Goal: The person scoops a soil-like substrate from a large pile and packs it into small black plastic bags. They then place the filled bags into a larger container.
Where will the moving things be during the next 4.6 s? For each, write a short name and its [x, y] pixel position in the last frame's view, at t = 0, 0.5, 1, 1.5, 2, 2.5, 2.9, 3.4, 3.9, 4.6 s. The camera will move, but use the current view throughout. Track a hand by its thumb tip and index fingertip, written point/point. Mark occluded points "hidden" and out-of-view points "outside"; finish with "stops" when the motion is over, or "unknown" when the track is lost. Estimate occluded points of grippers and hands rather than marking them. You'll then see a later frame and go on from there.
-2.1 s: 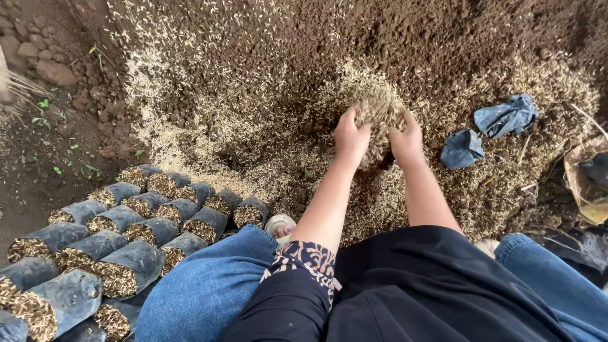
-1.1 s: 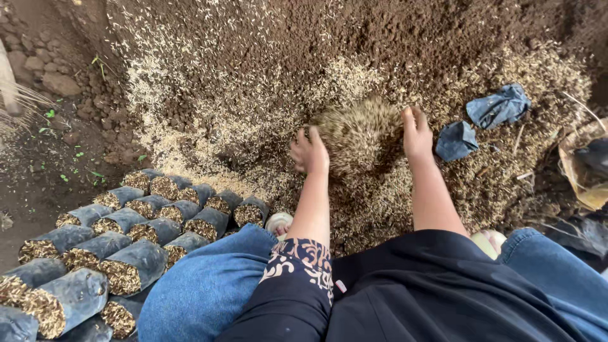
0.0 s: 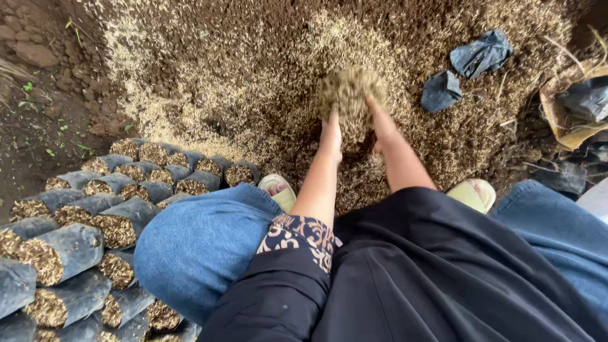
small black plastic bag: [441, 91] [441, 91] [441, 91] [441, 91] [441, 91] [410, 73] [379, 79] [381, 112] [366, 116] [393, 102]
left hand: [335, 101]/[327, 113] [338, 119]/[321, 139] [303, 85]/[289, 91] [310, 82]/[309, 87] [346, 109]/[333, 88] [376, 85]/[369, 75] [353, 71]/[355, 82] [377, 110]/[372, 104] [345, 97]/[343, 101] [384, 109]/[380, 114]
right hand: [369, 92]/[373, 98] [357, 119]/[377, 127] [400, 63]/[404, 62] [367, 63]/[375, 65] [412, 101]/[409, 90] [420, 81]/[424, 78] [400, 78]/[395, 82] [390, 101]/[391, 100] [376, 109]/[381, 95] [385, 96]/[372, 88]

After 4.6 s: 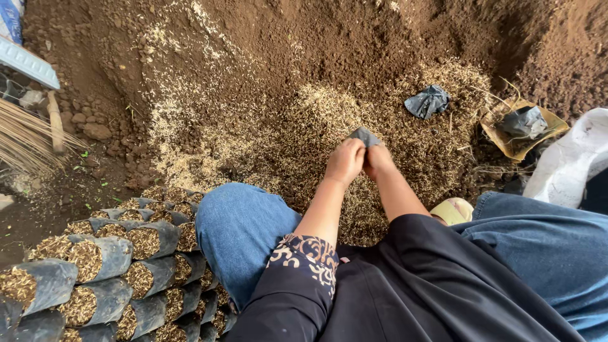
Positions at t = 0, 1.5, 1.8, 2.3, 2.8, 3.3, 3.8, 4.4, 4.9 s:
small black plastic bag: [365, 139] [364, 143] [365, 146] [370, 144] [354, 155] [351, 143] [334, 137] [320, 130] [338, 144]
left hand: [362, 148]/[360, 153] [346, 145]/[347, 147] [347, 146]/[347, 147] [355, 162]/[356, 162] [344, 145]/[344, 145] [337, 144]/[339, 141] [337, 146]/[327, 133] [307, 126]/[306, 129] [328, 138]/[324, 142]
right hand: [363, 141]/[353, 137] [385, 132]/[372, 132] [372, 131]/[365, 132] [380, 130]/[373, 131] [351, 174]/[346, 165] [374, 122]/[350, 131] [343, 117]/[327, 135] [334, 181]/[330, 157] [356, 131]/[356, 123]

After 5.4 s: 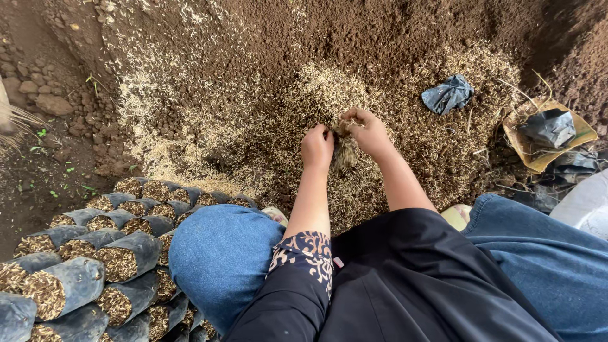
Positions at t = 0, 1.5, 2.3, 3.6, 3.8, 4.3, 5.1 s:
left hand: [330, 133]/[327, 133] [333, 146]/[320, 151] [326, 147]/[324, 152] [325, 145]/[324, 147] [327, 143]/[325, 147] [344, 137]/[344, 143] [345, 130]/[346, 135]
right hand: [348, 128]/[342, 120] [362, 134]/[363, 123] [352, 143]/[359, 137] [341, 144]/[352, 124] [362, 143]/[363, 136] [373, 153]/[353, 138] [360, 158]/[353, 148]

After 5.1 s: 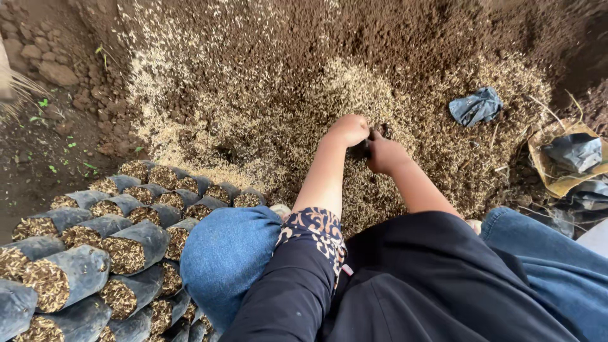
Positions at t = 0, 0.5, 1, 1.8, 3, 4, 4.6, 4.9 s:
small black plastic bag: [367, 143] [366, 146] [362, 142] [359, 140] [364, 148] [360, 149] [359, 147] [353, 147]
left hand: [364, 132]/[365, 136] [362, 143]/[366, 145] [357, 135]/[356, 138] [349, 138]/[340, 121] [356, 150]/[355, 153] [345, 136]/[342, 134] [352, 129]/[341, 142] [353, 147]/[341, 161]
right hand: [376, 161]/[369, 151] [369, 174]/[364, 157] [352, 167]/[358, 149] [380, 156]/[376, 155] [364, 173]/[361, 151] [391, 146]/[383, 135] [384, 147]/[382, 142] [364, 142]/[357, 132]

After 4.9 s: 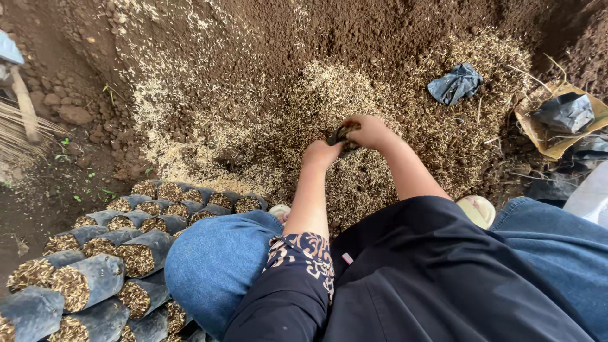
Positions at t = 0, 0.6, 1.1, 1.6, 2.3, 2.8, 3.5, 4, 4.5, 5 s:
left hand: [343, 142]/[334, 158] [337, 146]/[335, 152] [339, 149]/[334, 153] [350, 152]/[343, 164] [342, 136]/[340, 129] [334, 141]/[333, 141] [341, 148]/[339, 155] [346, 138]/[339, 135] [340, 138]/[335, 145] [344, 148]/[343, 159]
right hand: [352, 135]/[344, 127] [359, 124]/[368, 125] [339, 126]/[327, 111] [357, 134]/[344, 130] [356, 136]/[347, 130] [366, 136]/[369, 135] [350, 152]/[350, 155] [379, 130]/[363, 112] [370, 129]/[367, 124] [358, 141]/[349, 135]

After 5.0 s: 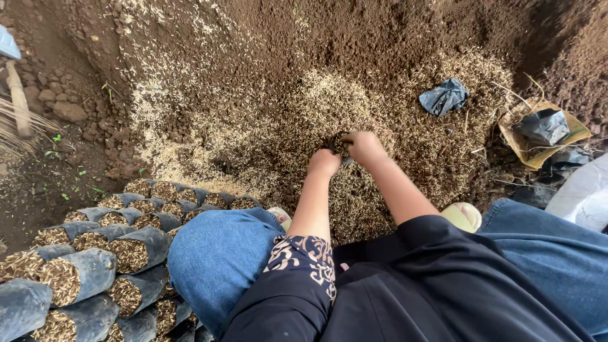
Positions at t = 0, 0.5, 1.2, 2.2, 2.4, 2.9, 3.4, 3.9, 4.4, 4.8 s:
left hand: [339, 156]/[337, 166] [342, 158]/[340, 175] [339, 155]/[338, 168] [341, 156]/[339, 165] [346, 153]/[334, 160] [343, 151]/[328, 152] [334, 140]/[331, 151] [343, 149]/[332, 154] [341, 149]/[334, 156] [331, 144]/[329, 152]
right hand: [353, 149]/[345, 143] [375, 144]/[363, 141] [351, 144]/[345, 136] [357, 150]/[363, 147] [358, 151]/[360, 144] [372, 166]/[362, 144] [354, 145]/[350, 139] [377, 130]/[372, 121] [356, 128]/[355, 124] [361, 144]/[348, 138]

